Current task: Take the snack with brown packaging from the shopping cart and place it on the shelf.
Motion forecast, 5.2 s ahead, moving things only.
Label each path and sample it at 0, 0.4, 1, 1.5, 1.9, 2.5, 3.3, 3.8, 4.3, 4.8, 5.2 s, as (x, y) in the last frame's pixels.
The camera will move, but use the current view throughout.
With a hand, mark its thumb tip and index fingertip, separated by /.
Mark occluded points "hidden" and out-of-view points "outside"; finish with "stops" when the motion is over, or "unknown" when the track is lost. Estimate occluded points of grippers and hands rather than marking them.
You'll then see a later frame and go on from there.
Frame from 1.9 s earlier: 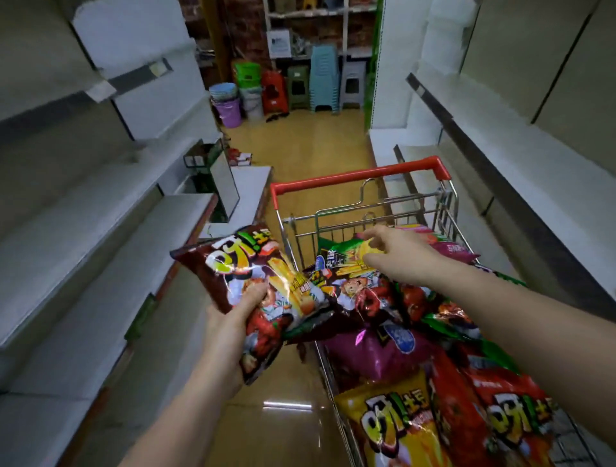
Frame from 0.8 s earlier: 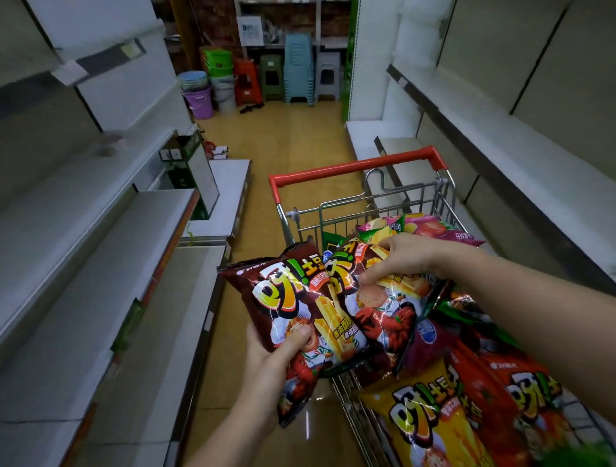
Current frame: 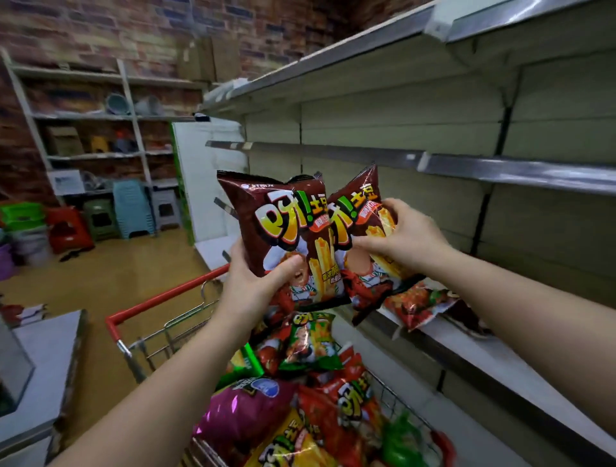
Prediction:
brown potato stick snack bag: (289, 243) (455, 225) outside hidden hidden hidden hidden hidden hidden hidden hidden
brown potato stick snack bag: (368, 241) (569, 249) outside hidden hidden hidden hidden hidden hidden hidden hidden
left hand: (299, 257)/(262, 224) (480, 230)/(415, 195) outside unknown
right hand: (350, 238)/(375, 196) (548, 234)/(590, 175) unknown

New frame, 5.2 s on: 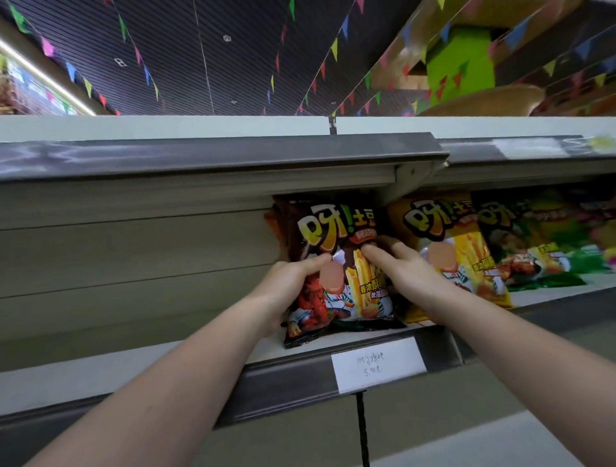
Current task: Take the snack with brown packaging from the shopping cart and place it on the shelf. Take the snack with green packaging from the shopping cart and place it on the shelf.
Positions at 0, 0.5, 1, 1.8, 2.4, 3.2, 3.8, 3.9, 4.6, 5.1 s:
left hand: (333, 258)/(337, 272) (320, 268)/(315, 283) (282, 246)/(267, 241) outside unknown
right hand: (362, 240)/(372, 230) (366, 248)/(375, 241) (333, 248)/(329, 214) outside unknown

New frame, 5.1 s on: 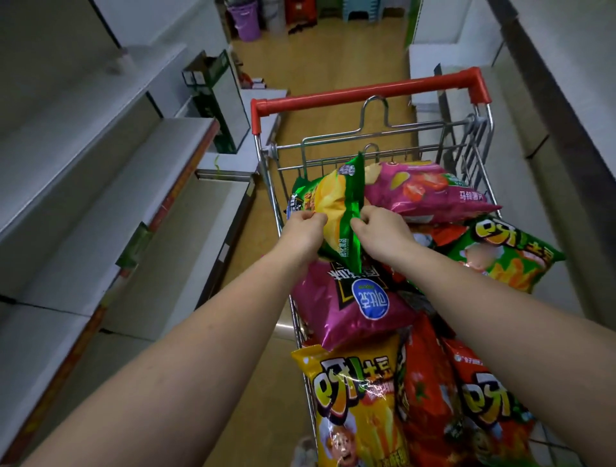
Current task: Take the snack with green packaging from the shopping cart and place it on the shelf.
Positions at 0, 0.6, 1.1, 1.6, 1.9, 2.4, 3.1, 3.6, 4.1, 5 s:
green Copico barbecue chip bag: (329, 210) (386, 148) (455, 221) (450, 236) (461, 232) (554, 174) hidden hidden hidden hidden
green potato stick snack bag: (496, 255) (496, 255) (496, 255) (503, 285) (517, 282) outside hidden hidden hidden hidden
left hand: (323, 213)/(319, 213) (400, 125)/(396, 143) (478, 220)/(471, 204) (487, 241)/(460, 222) (489, 242)/(473, 216) outside/(586, 135) unknown
right hand: (352, 215)/(362, 228) (407, 219)/(404, 236) (595, 267)/(584, 277) (489, 259)/(489, 271) (499, 255)/(510, 262) outside unknown

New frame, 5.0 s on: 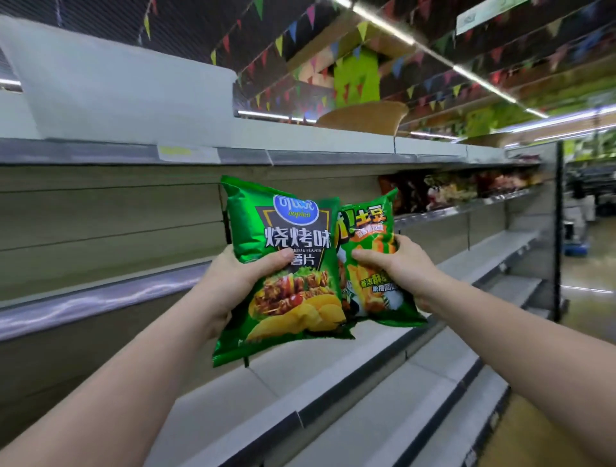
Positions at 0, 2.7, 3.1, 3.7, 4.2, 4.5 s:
green Copico barbecue chip bag: (286, 270) hidden hidden (423, 193) (409, 193) (405, 196)
green potato stick snack bag: (373, 262) hidden (392, 203) hidden hidden hidden

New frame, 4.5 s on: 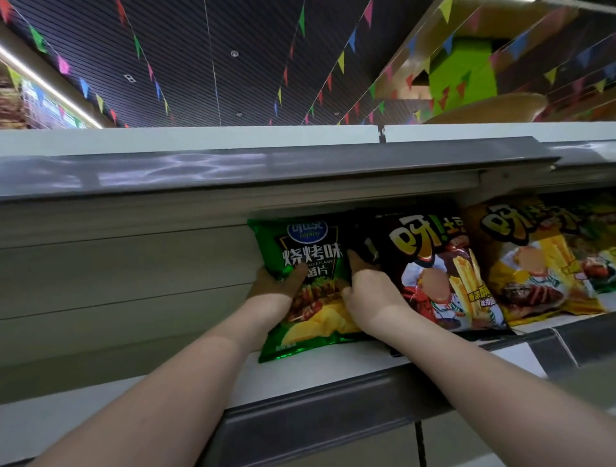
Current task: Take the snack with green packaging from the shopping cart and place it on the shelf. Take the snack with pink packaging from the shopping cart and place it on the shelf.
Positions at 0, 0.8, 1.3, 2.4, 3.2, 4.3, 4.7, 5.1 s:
green Copico barbecue chip bag: (310, 287) (322, 279) hidden hidden hidden hidden hidden hidden
left hand: (310, 257)/(286, 263) (193, 285)/(203, 285) outside unknown
right hand: (344, 280)/(348, 238) (218, 305)/(200, 291) outside unknown

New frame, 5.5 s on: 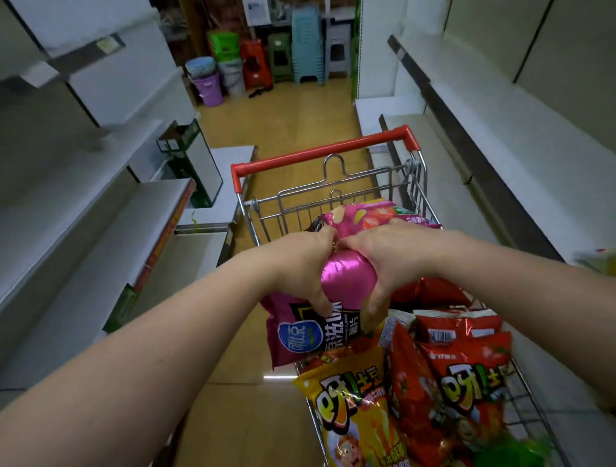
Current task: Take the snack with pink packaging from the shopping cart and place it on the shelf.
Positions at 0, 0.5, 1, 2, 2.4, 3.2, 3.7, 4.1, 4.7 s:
magenta Copico original chip bag: (332, 299) (370, 244) (349, 250) (312, 255) (309, 260) (310, 220) (330, 139) hidden hidden
pink Lay's chip bag: (373, 218) (373, 218) (373, 218) (382, 230) (385, 239) (412, 212) (537, 152) hidden hidden
left hand: (332, 310)/(337, 237) (366, 240)/(357, 155) (355, 227)/(324, 207) (321, 231)/(296, 226) (318, 236)/(295, 232) (338, 187)/(268, 172) (364, 90)/(279, 52) unknown
right hand: (359, 313)/(330, 242) (385, 275)/(392, 248) (381, 282)/(372, 265) (376, 203)/(400, 202) (375, 237)/(393, 240) (403, 228)/(434, 184) (512, 181)/outside unknown

